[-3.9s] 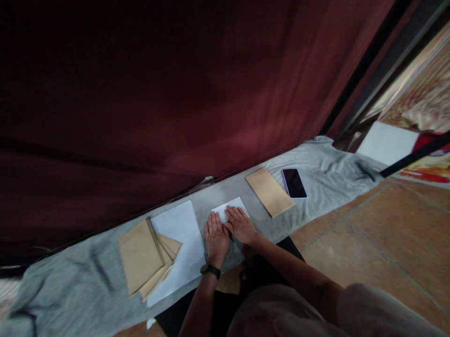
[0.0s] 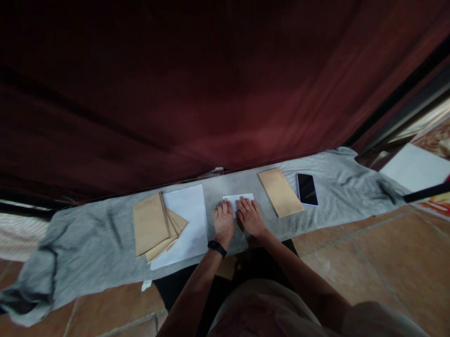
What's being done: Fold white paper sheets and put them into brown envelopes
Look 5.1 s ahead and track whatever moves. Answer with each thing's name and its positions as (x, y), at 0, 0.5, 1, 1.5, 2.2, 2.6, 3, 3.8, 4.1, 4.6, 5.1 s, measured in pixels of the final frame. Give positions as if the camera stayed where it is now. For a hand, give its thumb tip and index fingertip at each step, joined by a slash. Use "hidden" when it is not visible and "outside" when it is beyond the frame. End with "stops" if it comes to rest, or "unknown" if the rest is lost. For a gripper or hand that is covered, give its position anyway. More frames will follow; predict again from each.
left hand: (228, 213)/(230, 203) (233, 215)/(233, 201) (234, 215)/(233, 201) (232, 215)/(233, 201) (238, 209)/(234, 197) (236, 208)/(230, 197) (233, 210)/(231, 197) (236, 209)/(229, 198) (241, 218)/(242, 206) (244, 224)/(242, 209) (244, 223)/(241, 209)
right hand: (239, 213)/(237, 203) (241, 211)/(244, 199) (241, 211)/(241, 199) (238, 209)/(239, 198) (242, 208)/(243, 197) (250, 207)/(253, 196) (235, 211)/(236, 201) (244, 209)/(248, 196) (245, 209)/(248, 197) (240, 212)/(239, 202) (246, 214)/(246, 201)

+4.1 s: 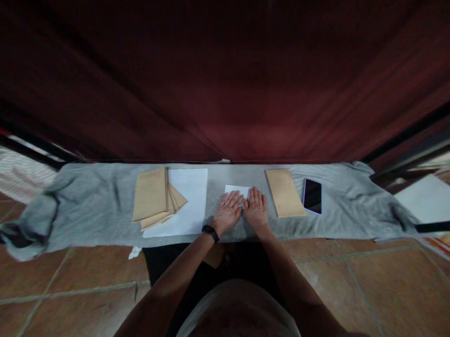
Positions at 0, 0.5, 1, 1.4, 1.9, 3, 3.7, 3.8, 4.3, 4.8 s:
left hand: (240, 209)/(243, 198) (242, 215)/(242, 200) (242, 214)/(242, 200) (241, 208)/(237, 195) (242, 201)/(239, 189) (236, 200)/(231, 187) (237, 200)/(230, 187) (237, 200)/(232, 187) (238, 201)/(236, 189) (238, 201)/(238, 189)
right hand: (245, 201)/(251, 190) (240, 203)/(241, 193) (246, 206)/(249, 194) (249, 208)/(251, 195) (249, 207)/(252, 195) (244, 201)/(248, 189) (249, 201)/(250, 190) (244, 202)/(245, 192) (244, 202)/(244, 190) (247, 193)/(245, 187)

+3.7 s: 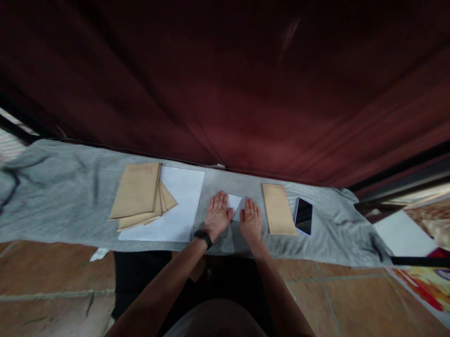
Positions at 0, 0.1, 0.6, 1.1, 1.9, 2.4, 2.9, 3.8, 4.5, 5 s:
left hand: (231, 210)/(226, 196) (231, 210)/(227, 196) (232, 211)/(231, 199) (232, 211)/(233, 199) (234, 214)/(233, 201) (234, 214)/(233, 201) (236, 213)/(234, 199) (226, 215)/(223, 200) (226, 216)/(223, 201) (218, 213)/(215, 198)
right hand: (243, 213)/(246, 202) (239, 214)/(240, 203) (238, 213)/(239, 201) (242, 204)/(241, 197) (241, 197)/(238, 198) (242, 199)/(239, 199) (242, 199)/(239, 196) (240, 216)/(245, 203) (236, 209)/(236, 198) (246, 194)/(240, 194)

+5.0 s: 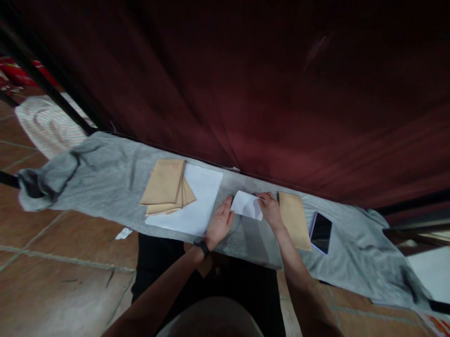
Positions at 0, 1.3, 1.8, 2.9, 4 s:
left hand: (233, 213)/(232, 198) (249, 219)/(250, 206) (249, 219)/(248, 206) (240, 217)/(240, 202) (162, 194)/(144, 185)
right hand: (261, 199)/(256, 198) (257, 219)/(263, 209) (263, 213)/(263, 206) (252, 220)/(261, 210) (241, 219)/(246, 207)

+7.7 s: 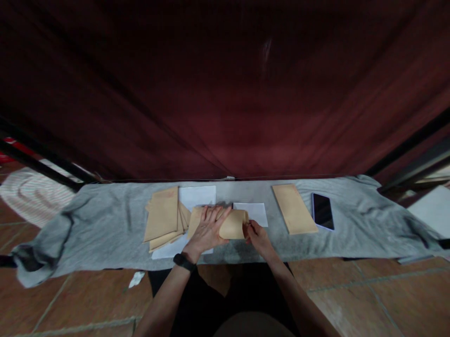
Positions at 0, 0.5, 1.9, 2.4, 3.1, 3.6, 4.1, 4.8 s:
folded white paper sheet: (251, 213) (251, 213) (251, 213) (251, 213) (251, 213) (250, 213) (252, 213) (263, 220)
brown envelope: (218, 223) (216, 216) (227, 231) (235, 234) (225, 223) (220, 224) stops
left hand: (230, 241)/(230, 209) (227, 231)/(229, 201) (237, 244)/(245, 221) (231, 248)/(238, 220) (226, 236)/(229, 208) (221, 236)/(221, 210) stops
right hand: (248, 227)/(244, 226) (250, 225)/(247, 215) unknown

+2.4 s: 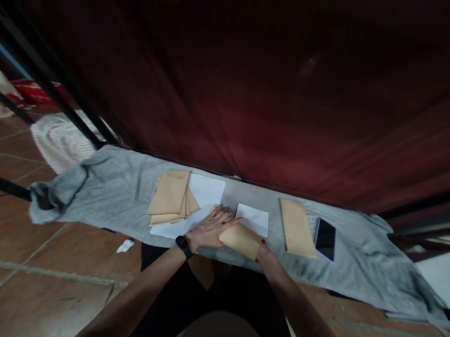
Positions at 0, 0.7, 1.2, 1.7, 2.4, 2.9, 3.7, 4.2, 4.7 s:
folded white paper sheet: (252, 219) (252, 219) (251, 217) (254, 218) (265, 228) (258, 232) (254, 232) stops
brown envelope: (235, 233) (228, 220) (222, 219) (221, 220) (222, 220) (219, 222) (221, 224) (225, 227) (227, 227)
left hand: (227, 246)/(242, 221) (226, 233)/(237, 207) (220, 232)/(228, 206) (220, 233)/(227, 206) (221, 234)/(226, 208) (219, 233)/(224, 207) (219, 236)/(226, 210) (222, 241)/(229, 211) (223, 242)/(232, 213)

